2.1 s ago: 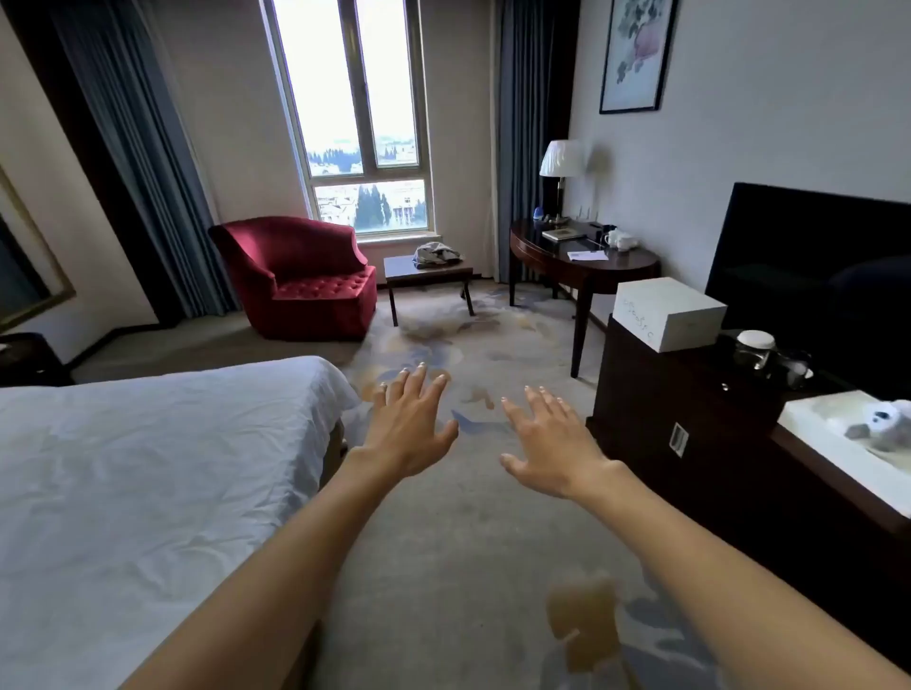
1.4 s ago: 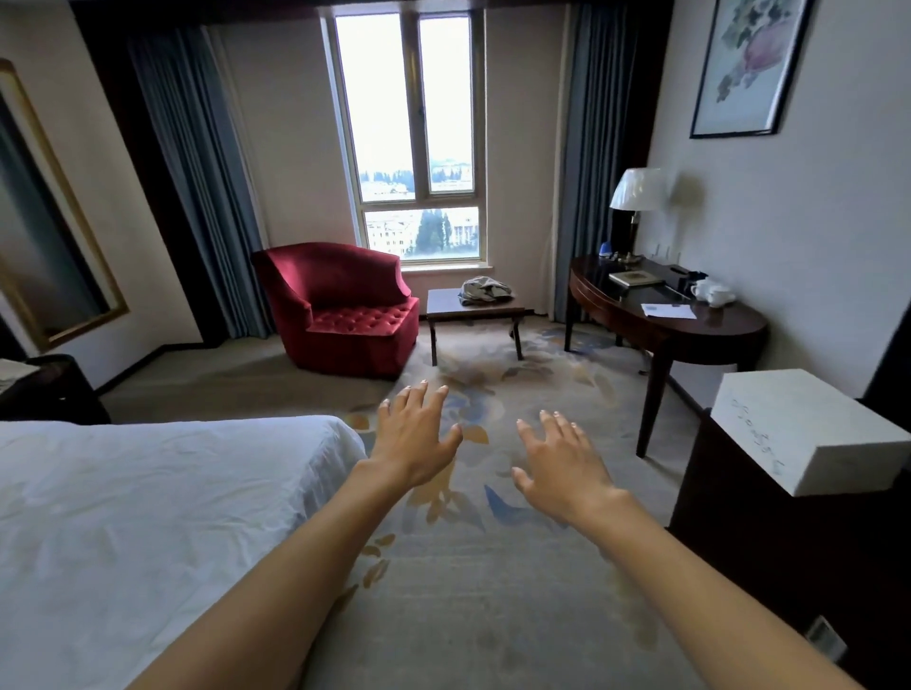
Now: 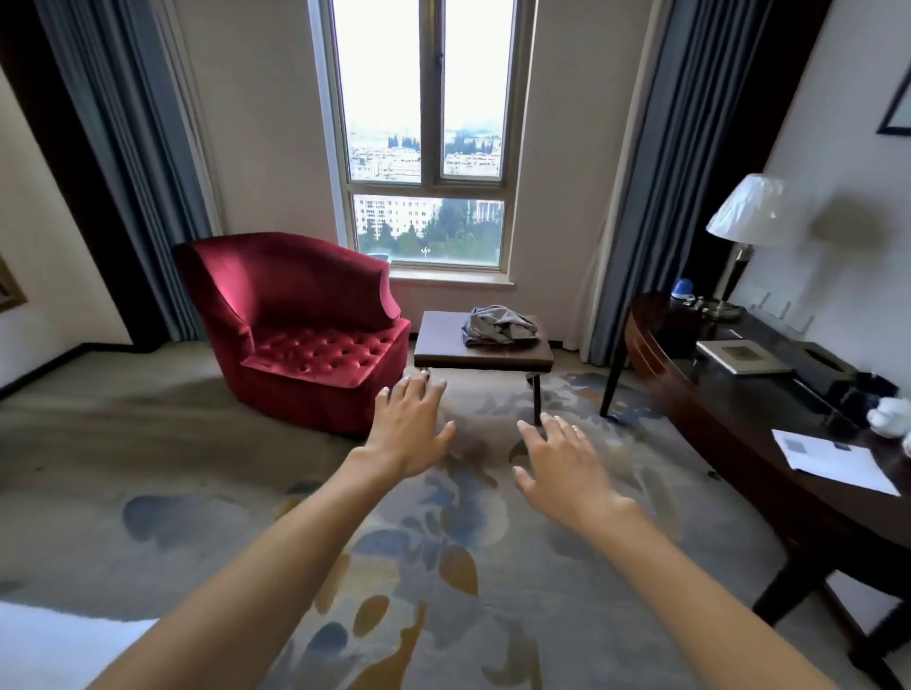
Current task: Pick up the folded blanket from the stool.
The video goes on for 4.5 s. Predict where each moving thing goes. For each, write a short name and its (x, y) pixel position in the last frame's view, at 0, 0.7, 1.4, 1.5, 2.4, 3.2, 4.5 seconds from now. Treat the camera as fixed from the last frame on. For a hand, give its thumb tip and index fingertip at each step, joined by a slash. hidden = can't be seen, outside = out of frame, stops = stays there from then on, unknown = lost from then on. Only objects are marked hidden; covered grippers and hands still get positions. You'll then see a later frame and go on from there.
left hand: (453, 423)/(440, 378) (496, 298)/(487, 276) (509, 255)/(503, 241) (507, 254)/(500, 242) (499, 250)/(493, 243) (496, 302)/(490, 292) (492, 324)/(489, 320)
right hand: (511, 464)/(520, 415) (530, 319)/(535, 298) (531, 266)/(532, 254) (529, 265)/(530, 254) (516, 256)/(515, 248) (506, 306)/(501, 292) (501, 322)/(497, 320)

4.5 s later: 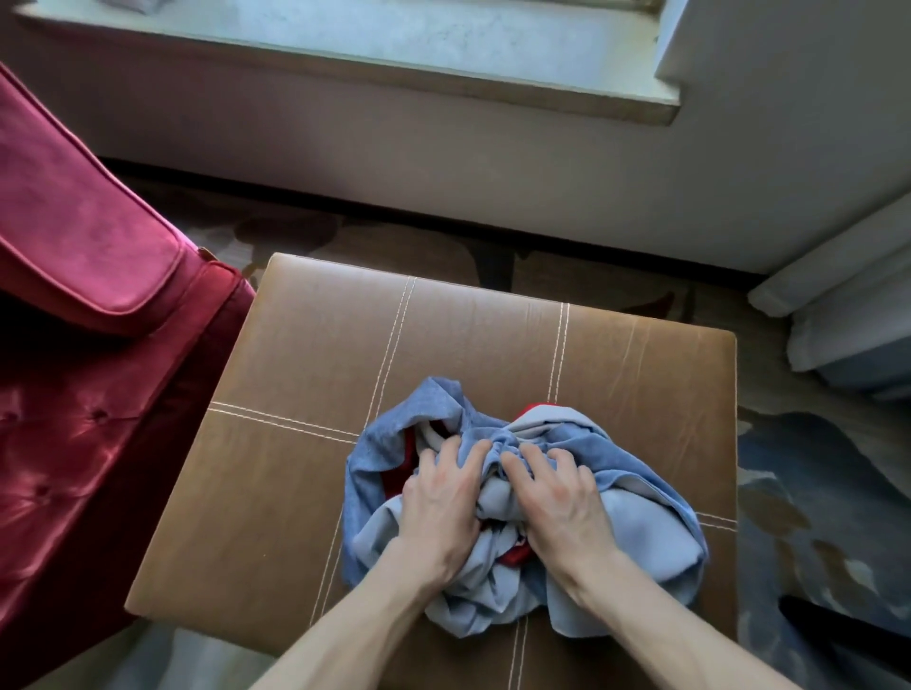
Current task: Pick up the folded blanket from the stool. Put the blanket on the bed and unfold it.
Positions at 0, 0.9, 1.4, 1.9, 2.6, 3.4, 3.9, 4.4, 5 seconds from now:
blue, gray and red blanket: (505, 509) outside hidden hidden hidden hidden hidden hidden hidden
left hand: (488, 491)/(485, 441) outside unknown
right hand: (536, 495)/(518, 467) outside unknown

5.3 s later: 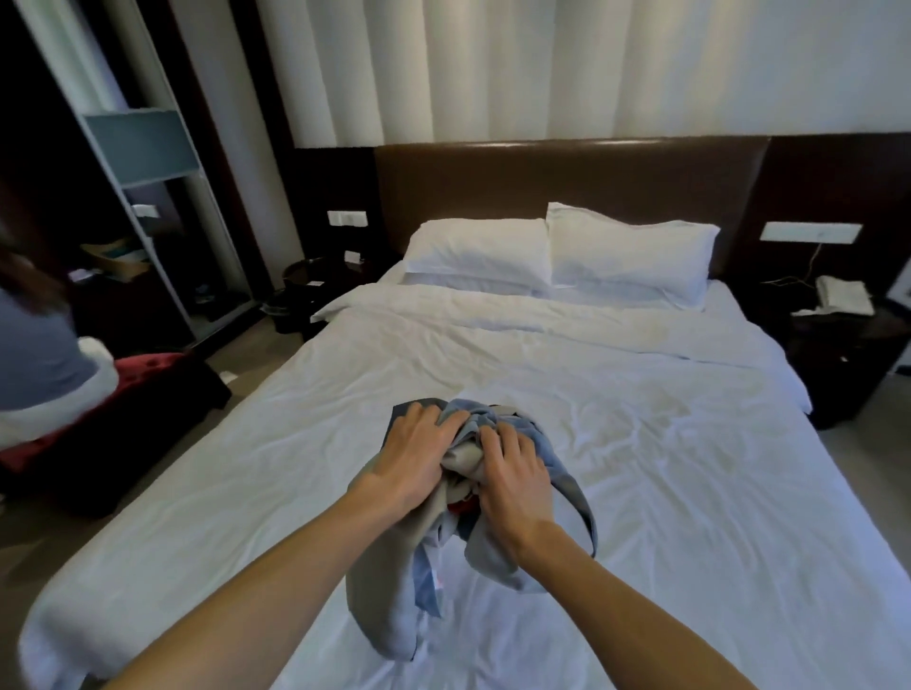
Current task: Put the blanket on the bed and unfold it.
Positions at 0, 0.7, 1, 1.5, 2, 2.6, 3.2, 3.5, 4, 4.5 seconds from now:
blue, gray and red blanket: (461, 498) (497, 465) (511, 497) (506, 503) (500, 506) (504, 501) (495, 530) (491, 580) (496, 604) (486, 578)
left hand: (452, 442)/(466, 406) (496, 443)/(502, 422) (510, 502)/(510, 476) (510, 516)/(513, 487) (487, 482)/(489, 469) (497, 519)/(500, 494) (463, 602)/(495, 580) outside/(492, 671) outside/(489, 685) (449, 604)/(459, 574)
right hand: (482, 479)/(483, 435) (505, 498)/(512, 451) (531, 547)/(532, 511) (513, 502)/(518, 485) (512, 534)/(518, 515) (531, 547)/(530, 520) (551, 646)/(538, 624) outside outside (488, 633)/(483, 624)

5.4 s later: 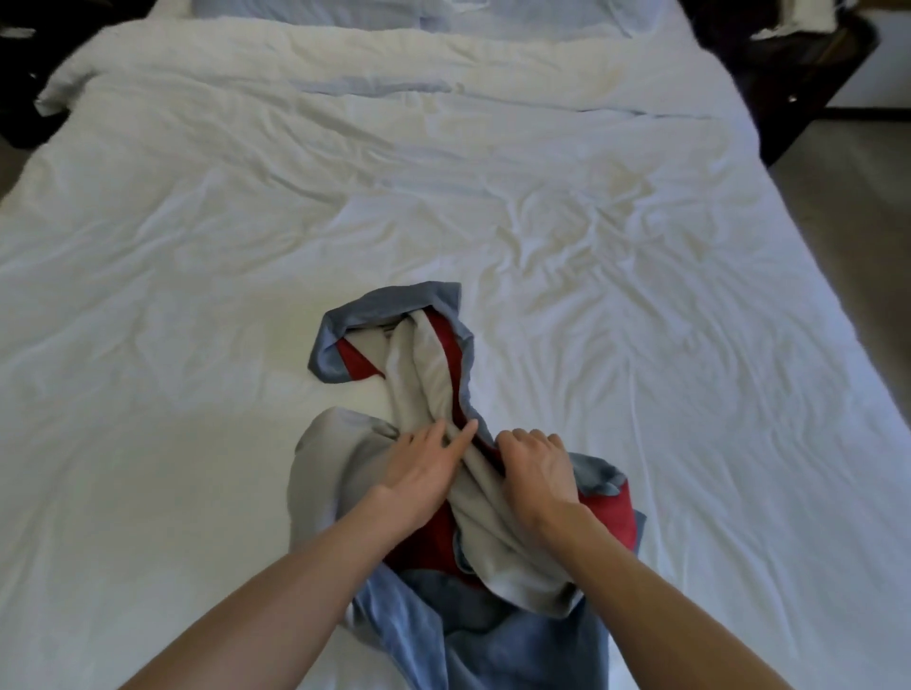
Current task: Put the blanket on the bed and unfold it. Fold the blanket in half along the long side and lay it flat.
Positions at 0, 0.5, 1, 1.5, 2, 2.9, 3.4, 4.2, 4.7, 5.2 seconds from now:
blue, gray and red blanket: (470, 498) (492, 471) (634, 552) (680, 530) (629, 508) (621, 538) (687, 555) (847, 686) outside outside
left hand: (451, 458)/(472, 411) (581, 458)/(585, 448) (791, 518)/(792, 505) (861, 562)/(868, 546) (750, 507)/(758, 489) (602, 496)/(585, 452) (651, 484)/(650, 482) (910, 668)/(910, 664) outside outside
right hand: (513, 455)/(504, 457) (633, 508)/(621, 501) (861, 599)/(849, 598) outside (816, 470)/(790, 453) (711, 487)/(712, 489) (826, 494)/(822, 497) outside outside outside

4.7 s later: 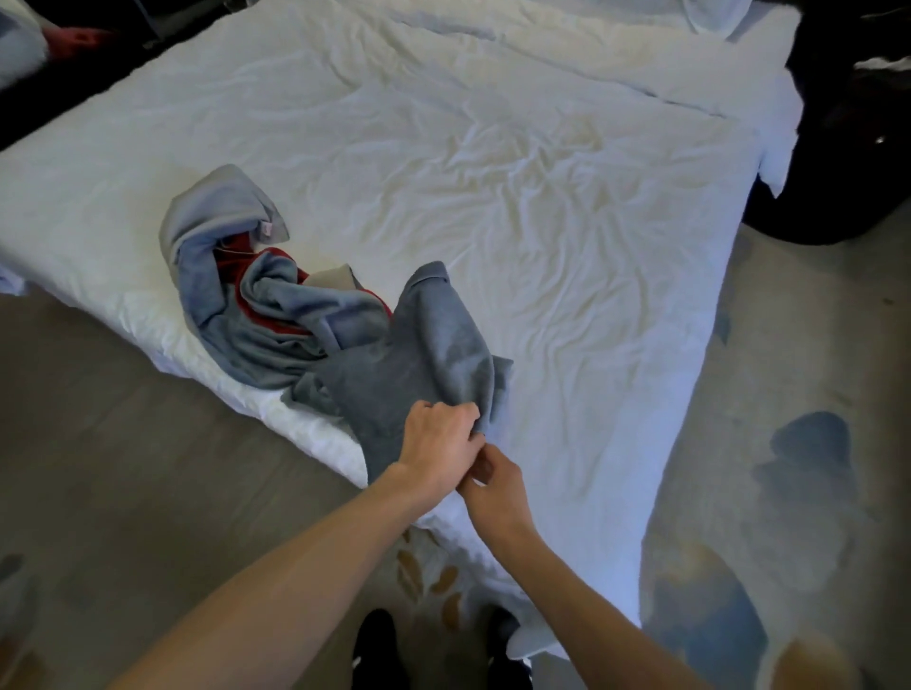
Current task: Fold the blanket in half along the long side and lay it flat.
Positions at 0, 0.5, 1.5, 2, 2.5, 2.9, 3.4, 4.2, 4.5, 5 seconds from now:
blue, gray and red blanket: (349, 334) (416, 377) (427, 391) (432, 385) (481, 395) (527, 420) (592, 427) (621, 421) (608, 422) (573, 424)
left hand: (479, 422)/(471, 422) (590, 461)/(581, 435) (495, 411)/(492, 399) (476, 426)/(471, 413) (522, 492)/(524, 496) (587, 519)/(588, 527) (678, 524)/(678, 532) (734, 527)/(723, 522) (727, 511)/(697, 503) (688, 498)/(656, 495)
right hand: (456, 466)/(451, 459) (602, 491)/(589, 495) (654, 508)/(643, 507) (638, 439)/(628, 435) (660, 435)/(641, 432) (700, 434)/(682, 435) (759, 399)/(741, 399) (776, 410)/(776, 414) (760, 411)/(767, 415) (723, 413)/(708, 400)

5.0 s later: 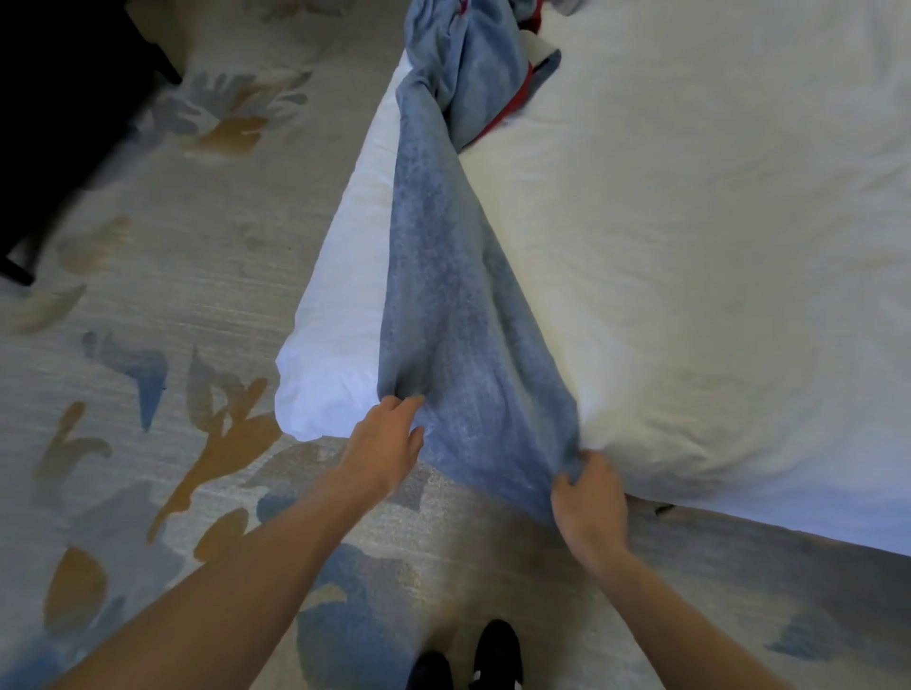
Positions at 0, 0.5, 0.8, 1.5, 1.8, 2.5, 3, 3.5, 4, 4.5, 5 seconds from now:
blue, gray and red blanket: (448, 249) (429, 182) (411, 144) (442, 65) (450, 54) (459, 61) (468, 37) (475, 98) (472, 127) (515, 131) (530, 129)
left hand: (422, 422)/(418, 392) (396, 304)/(398, 287) (361, 241)/(383, 219) (459, 139)/(486, 130) (482, 141)/(497, 149) (478, 197)/(491, 203) (508, 184)/(501, 195) (524, 198)/(544, 210) (529, 201)/(525, 204) (630, 149)/(622, 144) (624, 181)/(617, 178)
right hand: (562, 474)/(579, 463) (493, 335)/(513, 318) (455, 279)/(478, 272) (496, 197)/(506, 208) (480, 201)/(507, 208) (461, 218)/(471, 229) (509, 214)/(511, 189) (519, 219)/(522, 217) (542, 213)/(530, 232) (578, 219)/(623, 222) (611, 229)/(610, 234)

